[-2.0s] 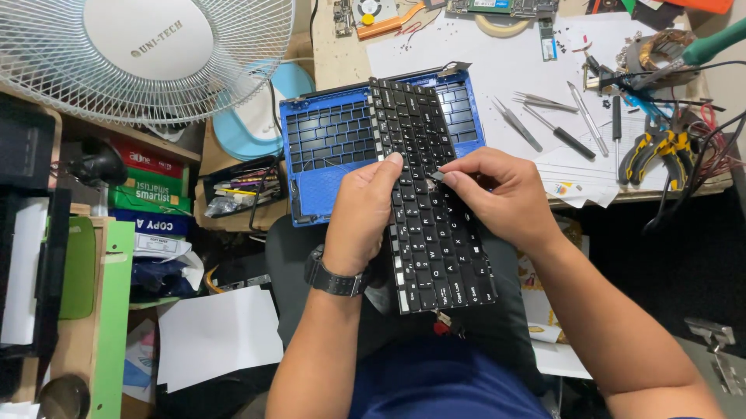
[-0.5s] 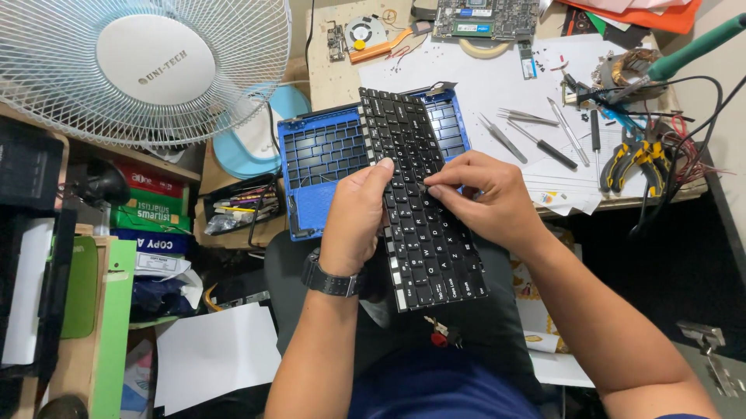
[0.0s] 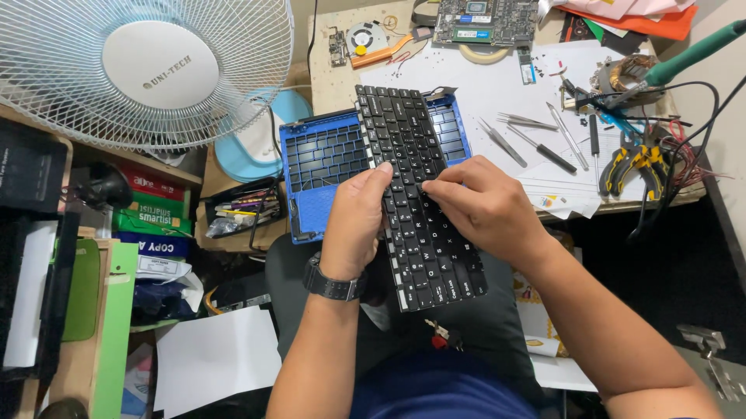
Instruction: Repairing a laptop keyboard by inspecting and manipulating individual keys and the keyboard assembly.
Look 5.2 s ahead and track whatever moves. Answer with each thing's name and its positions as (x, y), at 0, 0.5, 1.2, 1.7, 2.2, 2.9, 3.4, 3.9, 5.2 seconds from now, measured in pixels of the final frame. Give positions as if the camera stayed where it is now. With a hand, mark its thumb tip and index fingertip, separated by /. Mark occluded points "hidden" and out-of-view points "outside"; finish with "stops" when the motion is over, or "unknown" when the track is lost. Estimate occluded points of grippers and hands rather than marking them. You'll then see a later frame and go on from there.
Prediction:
black laptop keyboard: (417, 198) (418, 196) (416, 197) (417, 192) (415, 180) (415, 181) (415, 181) (417, 180) (412, 176)
left hand: (387, 167)/(403, 181) (387, 167)/(408, 176) (387, 169)/(407, 178) (386, 171)/(407, 178) (387, 176)/(405, 183) (390, 178)/(407, 190) (392, 182)/(412, 190) (398, 185)/(405, 209) (416, 199)/(414, 178)
right hand: (438, 200)/(428, 186) (434, 196)/(431, 185) (436, 202)/(428, 187) (434, 196)/(429, 186) (435, 194)/(430, 180) (432, 192)/(432, 181) (430, 193)/(444, 147) (430, 197)/(440, 143) (430, 195)/(446, 131)

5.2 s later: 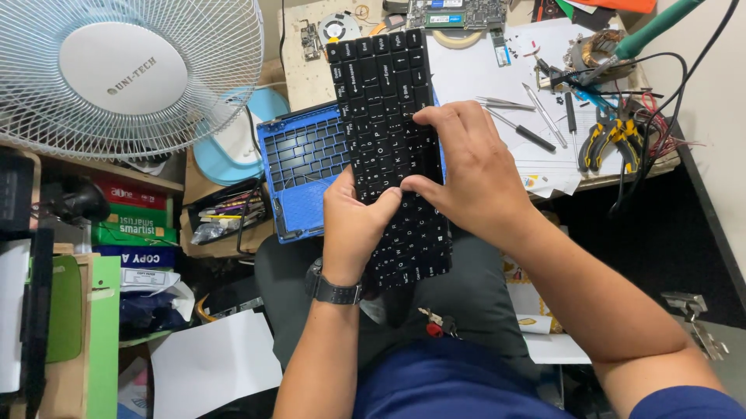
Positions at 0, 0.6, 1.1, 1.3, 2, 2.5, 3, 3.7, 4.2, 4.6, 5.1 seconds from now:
black laptop keyboard: (390, 163) (387, 154) (385, 155) (384, 154) (383, 151) (380, 149) (381, 153) (379, 168) (375, 162) (378, 163) (376, 145)
left hand: (397, 186)/(393, 165) (395, 182)/(386, 155) (393, 184)/(389, 158) (392, 181)/(387, 157) (396, 179)/(389, 156) (397, 179)/(386, 153) (386, 174)/(382, 153) (367, 165)/(377, 154) (368, 166)/(377, 152) (370, 166)/(378, 152) (389, 174)/(391, 159)
right hand: (410, 182)/(420, 115) (404, 181)/(431, 138) (406, 177)/(428, 134) (404, 175)/(426, 132) (406, 175)/(425, 130) (406, 174)/(423, 130) (409, 167)/(418, 130) (426, 181)/(398, 165) (427, 181)/(399, 167) (424, 177)/(400, 164) (410, 169)/(416, 161)

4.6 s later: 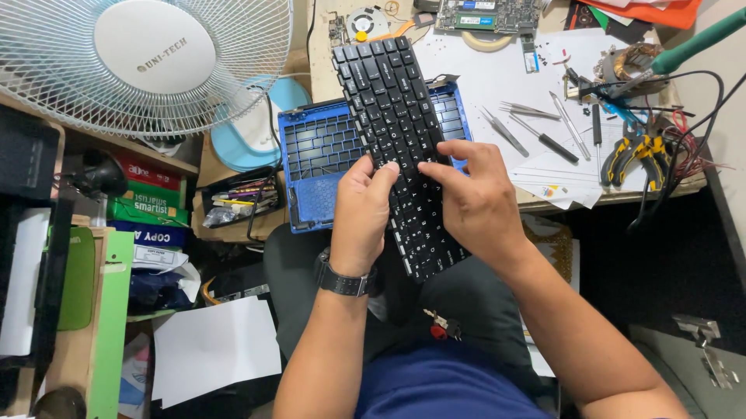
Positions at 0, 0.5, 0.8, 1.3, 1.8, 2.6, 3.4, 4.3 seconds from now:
black laptop keyboard: (403, 161) (403, 143) (406, 137) (406, 138) (394, 134) (392, 143) (402, 148) (403, 150)
left hand: (395, 164)/(403, 150) (413, 172)/(416, 158) (417, 174)/(419, 153) (416, 174)/(419, 154) (402, 168)/(408, 153) stops
right hand: (448, 178)/(426, 163) (435, 169)/(442, 161) (434, 169)/(449, 135) (432, 171)/(448, 125) (441, 172)/(431, 161) (445, 179)/(426, 157) (459, 174)/(427, 147) (458, 173)/(429, 150)

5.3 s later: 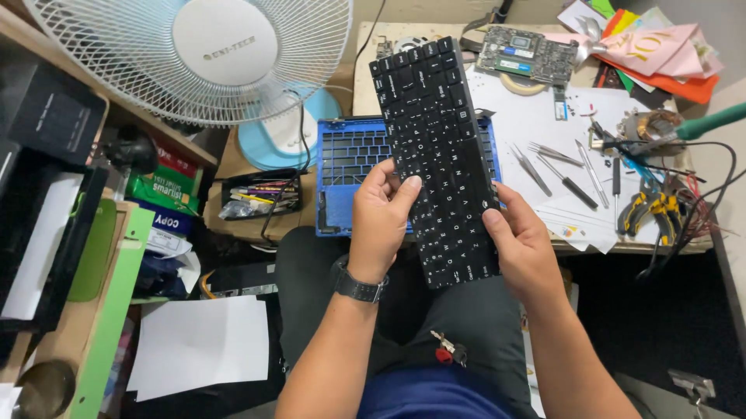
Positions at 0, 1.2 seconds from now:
black laptop keyboard: (438, 164) (402, 193)
left hand: (417, 179)/(416, 159) (390, 198)/(408, 183)
right hand: (486, 213)/(481, 184) (425, 227)/(437, 176)

